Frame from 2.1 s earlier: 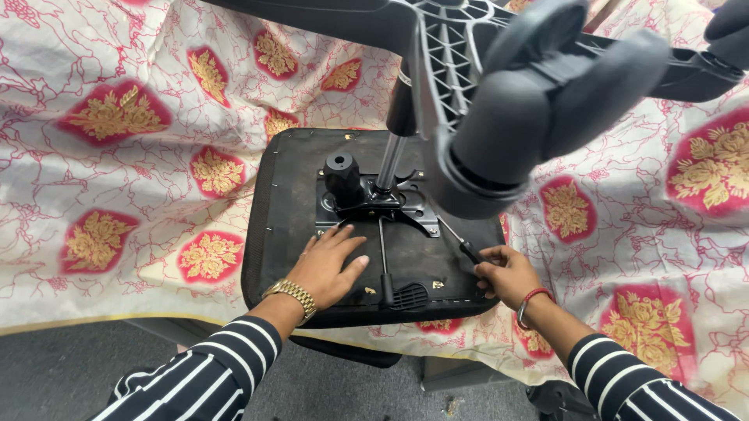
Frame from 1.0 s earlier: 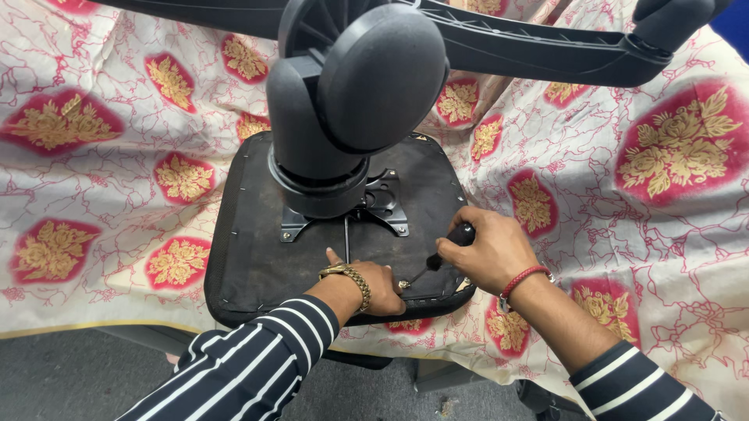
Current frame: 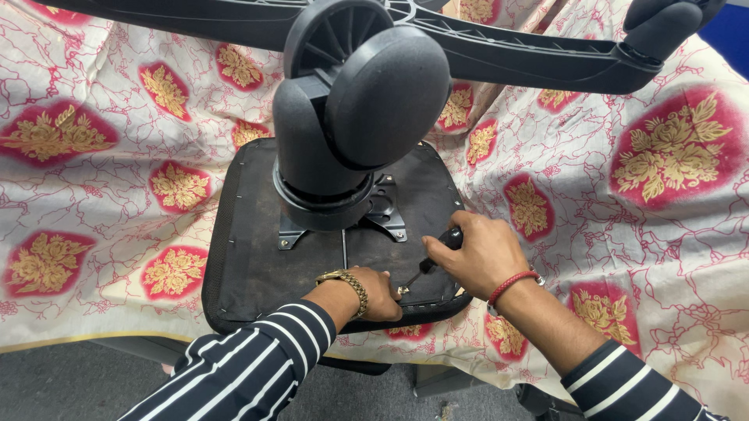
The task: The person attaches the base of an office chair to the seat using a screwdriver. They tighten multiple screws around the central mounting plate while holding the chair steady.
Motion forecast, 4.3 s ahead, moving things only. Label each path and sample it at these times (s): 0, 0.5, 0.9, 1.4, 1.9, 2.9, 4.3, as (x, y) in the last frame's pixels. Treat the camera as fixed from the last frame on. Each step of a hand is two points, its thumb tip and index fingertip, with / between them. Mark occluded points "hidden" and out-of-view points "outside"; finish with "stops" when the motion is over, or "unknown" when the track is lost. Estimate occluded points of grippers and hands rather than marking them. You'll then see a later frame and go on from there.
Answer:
right hand: (427, 243)/(456, 233) (425, 244)/(454, 232) (425, 244)/(455, 230) (413, 250)/(441, 236) (431, 271)/(419, 260) (409, 247)/(424, 233) (417, 241)/(433, 224)

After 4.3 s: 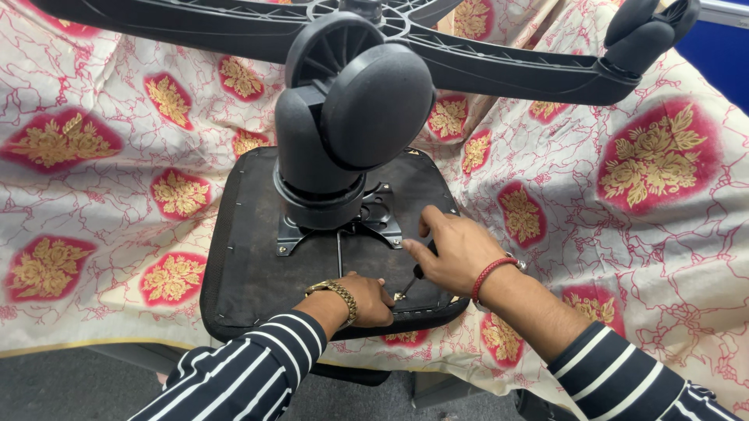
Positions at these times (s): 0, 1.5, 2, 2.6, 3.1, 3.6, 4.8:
black-handled screwdriver: (420, 269) (457, 254) (437, 266) stops
left hand: (385, 321)/(393, 304) (382, 309)/(393, 284) (393, 296)/(397, 281) (407, 296)/(403, 283) (403, 300)/(402, 285) (409, 299)/(403, 287) (417, 295)/(405, 288)
right hand: (412, 246)/(427, 229) (463, 272)/(471, 247) (438, 309)/(447, 265) stops

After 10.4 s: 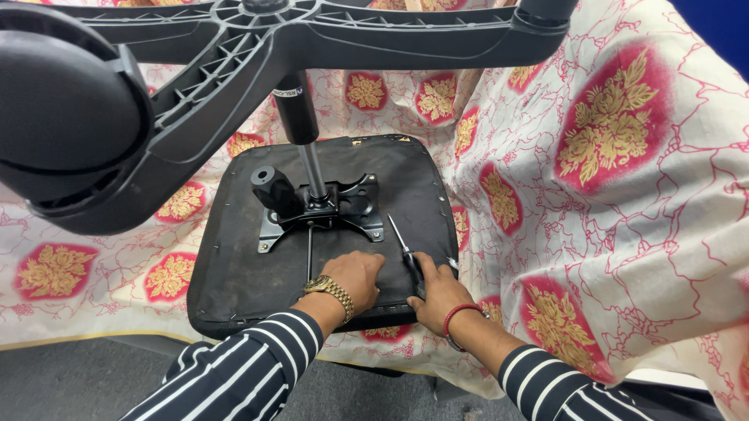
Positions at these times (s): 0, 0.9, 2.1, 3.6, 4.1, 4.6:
black-handled screwdriver: (410, 258) (404, 257) (409, 257) (462, 254) (455, 261) (453, 266)
left hand: (375, 286)/(373, 274) (211, 251)/(216, 255) (265, 289)/(264, 261) (424, 367)/(430, 312) (392, 344)/(423, 299) (395, 339)/(429, 301)
right hand: (410, 303)/(419, 254) (398, 286)/(412, 268) (405, 276)/(407, 268) (471, 246)/(487, 224) (462, 246)/(479, 229) (458, 252)/(470, 231)

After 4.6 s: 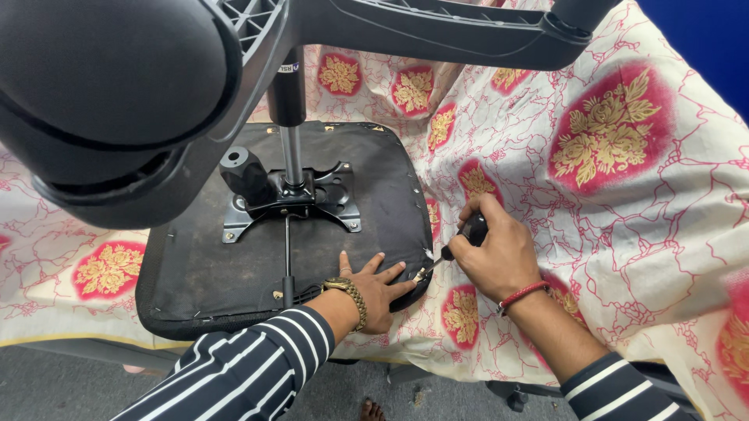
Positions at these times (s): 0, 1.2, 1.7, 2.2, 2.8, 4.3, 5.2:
right hand: (458, 236)/(467, 216) (438, 233)/(445, 222) (444, 229)/(438, 210) (432, 229)/(451, 207) (440, 226)/(463, 210) (449, 216)/(458, 202) (452, 227)/(450, 206)

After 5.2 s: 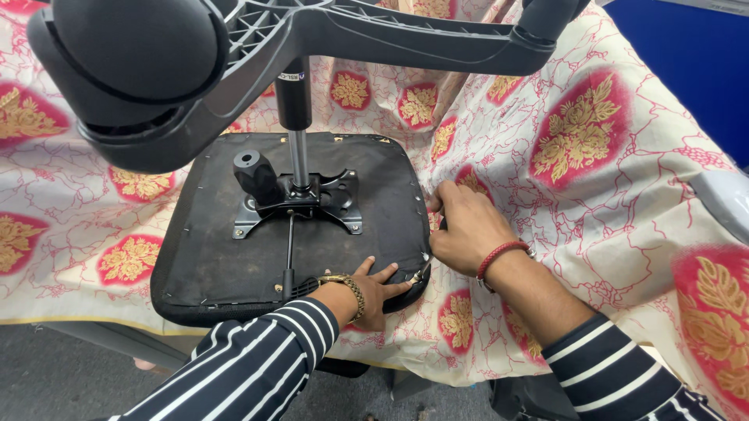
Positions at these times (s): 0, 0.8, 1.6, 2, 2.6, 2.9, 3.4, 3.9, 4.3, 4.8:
black-handled screwdriver: (437, 240) (435, 250) (436, 241) (438, 246) (442, 203) (383, 262) (364, 277) stops
left hand: (381, 326)/(408, 287) (380, 329)/(409, 290) (372, 330)/(409, 290) (371, 332)/(407, 290) (394, 302)/(399, 275) (384, 245)/(386, 261) (381, 272)/(351, 259) (382, 284)/(359, 263) (374, 280)/(362, 266) (372, 287)/(359, 272)
right hand: (439, 224)/(439, 205) (429, 218)/(442, 208) (438, 225)/(437, 208) (430, 221)/(453, 208) (457, 209)/(459, 197) (390, 294)/(386, 260) (421, 288)/(427, 279) (413, 275)/(424, 272) (420, 282)/(411, 279) (417, 279)/(425, 278)

